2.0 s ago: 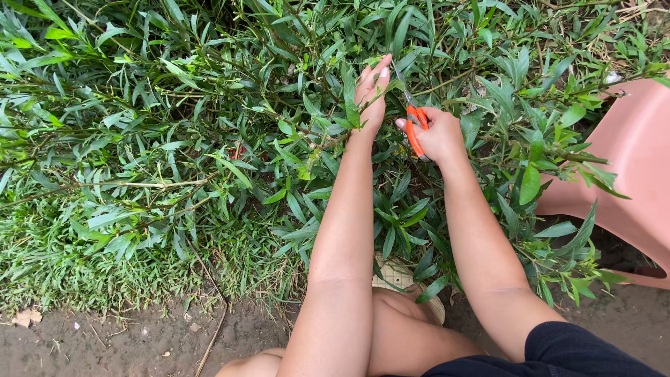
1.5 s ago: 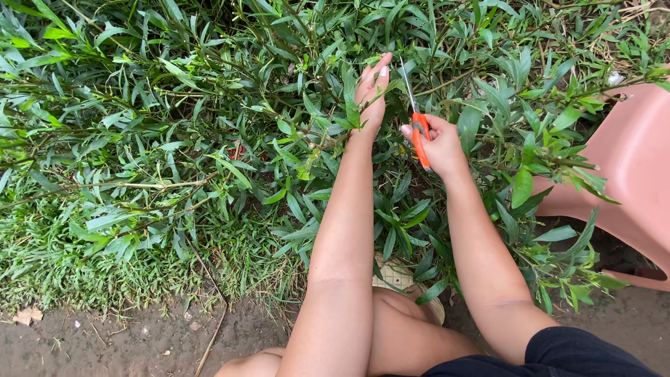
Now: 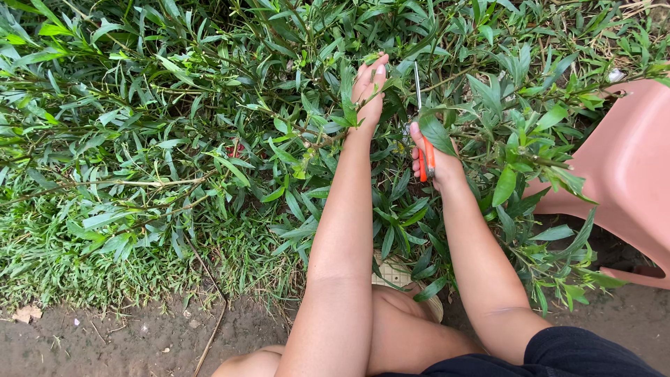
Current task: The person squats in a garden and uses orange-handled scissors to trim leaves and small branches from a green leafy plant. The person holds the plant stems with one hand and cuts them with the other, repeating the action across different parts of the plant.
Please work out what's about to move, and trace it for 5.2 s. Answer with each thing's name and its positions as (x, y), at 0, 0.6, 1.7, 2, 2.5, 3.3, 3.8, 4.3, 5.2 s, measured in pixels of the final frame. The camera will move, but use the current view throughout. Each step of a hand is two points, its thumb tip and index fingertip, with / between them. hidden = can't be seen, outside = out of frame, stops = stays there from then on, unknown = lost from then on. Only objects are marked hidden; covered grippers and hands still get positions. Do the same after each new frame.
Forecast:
left hand: (381, 67)/(387, 59) (381, 69)/(387, 62) (368, 65)/(376, 57) (367, 67)/(377, 62) (366, 66)/(376, 61) (366, 67)/(376, 62) (364, 67)/(374, 62) (362, 66)/(372, 62) (418, 48)/(414, 29)
right hand: (413, 127)/(415, 145) (416, 109)/(416, 130) (404, 136)/(406, 154) (397, 132)/(411, 157) (410, 125)/(405, 139) (405, 119)/(401, 135) (404, 137)/(412, 149) (404, 138)/(420, 156) (423, 128)/(421, 126)

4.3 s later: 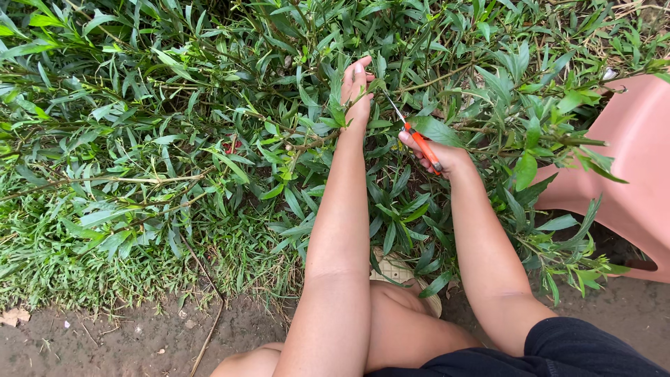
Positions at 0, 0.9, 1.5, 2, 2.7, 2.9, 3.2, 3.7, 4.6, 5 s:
left hand: (358, 64)/(368, 60) (414, 45)/(409, 25) outside (490, 142)/(528, 24) (527, 96)/(522, 60) (538, 55)/(515, 51) (539, 39)/(515, 42) (549, 39)/(531, 33) (500, 33)/(478, 23) (480, 58)/(467, 42)
right hand: (402, 134)/(417, 152) (421, 123)/(419, 121) (536, 130)/(513, 111) (616, 77)/(593, 66) (604, 82)/(594, 87) (606, 104)/(596, 95) (580, 128)/(558, 117) (578, 120)/(530, 115) (537, 138)/(503, 134) (500, 142)/(498, 146)

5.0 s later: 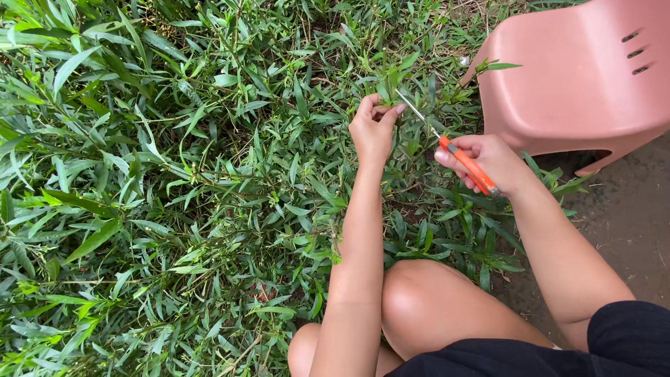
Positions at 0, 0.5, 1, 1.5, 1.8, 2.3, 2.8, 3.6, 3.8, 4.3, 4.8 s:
left hand: (400, 106)/(387, 99) (404, 109)/(394, 102) (406, 112)/(396, 104) (404, 115)/(397, 105) (407, 119)/(400, 107) (403, 117)/(397, 106) (400, 112)/(392, 105) (402, 111)/(388, 110) (402, 112)/(391, 112) (401, 112)/(391, 110) (414, 110)/(402, 106)
right hand: (438, 156)/(441, 160) (438, 155)/(437, 156) (440, 154)/(439, 157) (450, 140)/(439, 148) (462, 137)/(447, 143) (461, 131)/(446, 134) (465, 130)/(450, 130) (461, 148)/(434, 160) (453, 148)/(431, 160) (446, 164)/(430, 166) (461, 152)/(439, 153)

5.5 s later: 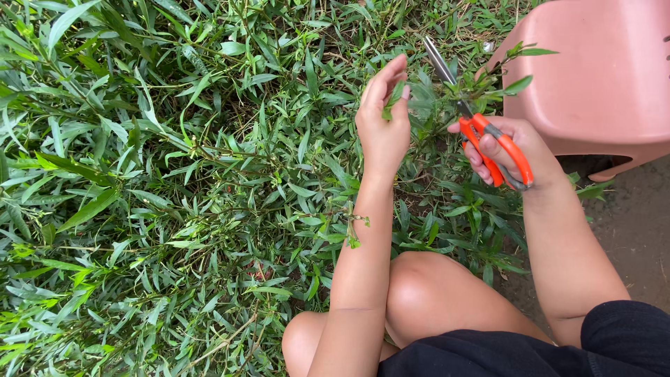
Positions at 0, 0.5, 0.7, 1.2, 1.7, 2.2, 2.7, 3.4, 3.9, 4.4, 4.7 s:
left hand: (404, 94)/(401, 58) (404, 91)/(337, 44) (381, 78)/(322, 34) (199, 92)/(160, 70) (202, 109)/(166, 90) (138, 115)/(92, 103) (143, 137)/(105, 127) (149, 150)/(119, 141) (71, 166)/(27, 157) outside (127, 211)/(119, 193)
right hand: (485, 138)/(453, 129) (444, 85)/(424, 67) (430, 67)/(406, 49) (358, 51)/(349, 25) (258, 93)/(258, 87) (193, 132)/(224, 142) (147, 137)/(180, 145) (138, 142)/(173, 143) (136, 165)/(163, 156) (102, 194)/(125, 174) (118, 197)/(145, 194)

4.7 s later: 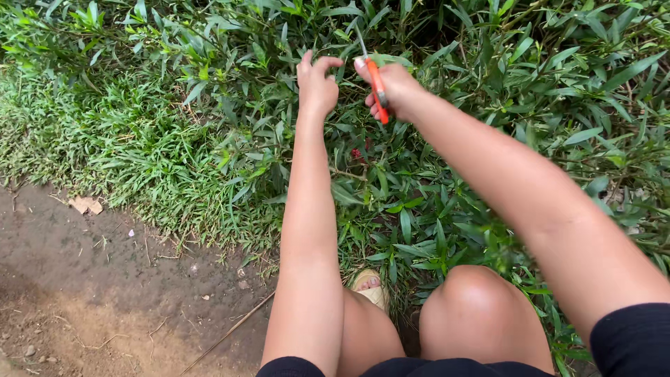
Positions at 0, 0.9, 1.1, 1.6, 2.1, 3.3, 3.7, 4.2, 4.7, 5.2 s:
left hand: (327, 79)/(334, 61) (323, 88)/(311, 57) (324, 87)/(318, 59) (310, 88)/(294, 64) (300, 102)/(297, 73) (296, 95)/(296, 82) (301, 97)/(302, 83) (309, 95)/(313, 86) (312, 104)/(310, 89) (313, 108)/(308, 103)
right hand: (357, 62)/(362, 77) (345, 101)/(348, 118) (343, 103)/(344, 121) (338, 96)/(342, 115) (327, 105)/(338, 121) (333, 108)/(337, 121) (330, 111)/(341, 124) (360, 102)/(361, 121) (352, 110)/(360, 127) (345, 117)/(354, 131)

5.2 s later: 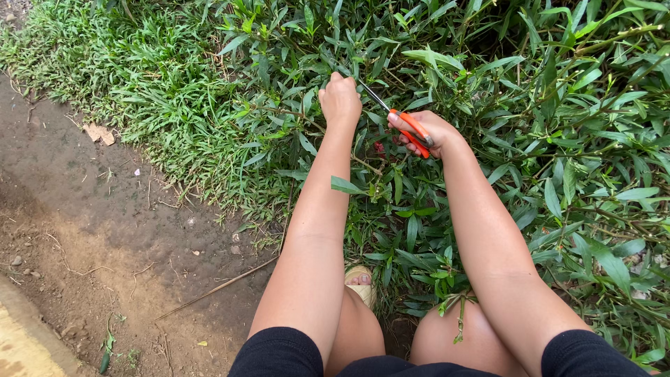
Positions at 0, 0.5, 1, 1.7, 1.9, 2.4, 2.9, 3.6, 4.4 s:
left hand: (355, 96)/(352, 90) (351, 95)/(354, 95) (354, 94)/(358, 76) (349, 94)/(360, 72) (345, 94)/(356, 71) (350, 97)/(367, 77) (348, 96)/(363, 73) (348, 97)/(364, 74) (350, 101)/(371, 79)
right hand: (389, 113)/(392, 130) (389, 119)/(400, 135) (390, 111)/(399, 128) (384, 120)/(391, 133) (387, 119)/(393, 132) (386, 119)/(393, 131) (390, 120)/(399, 135) (388, 119)/(394, 132) (385, 128)/(396, 137)

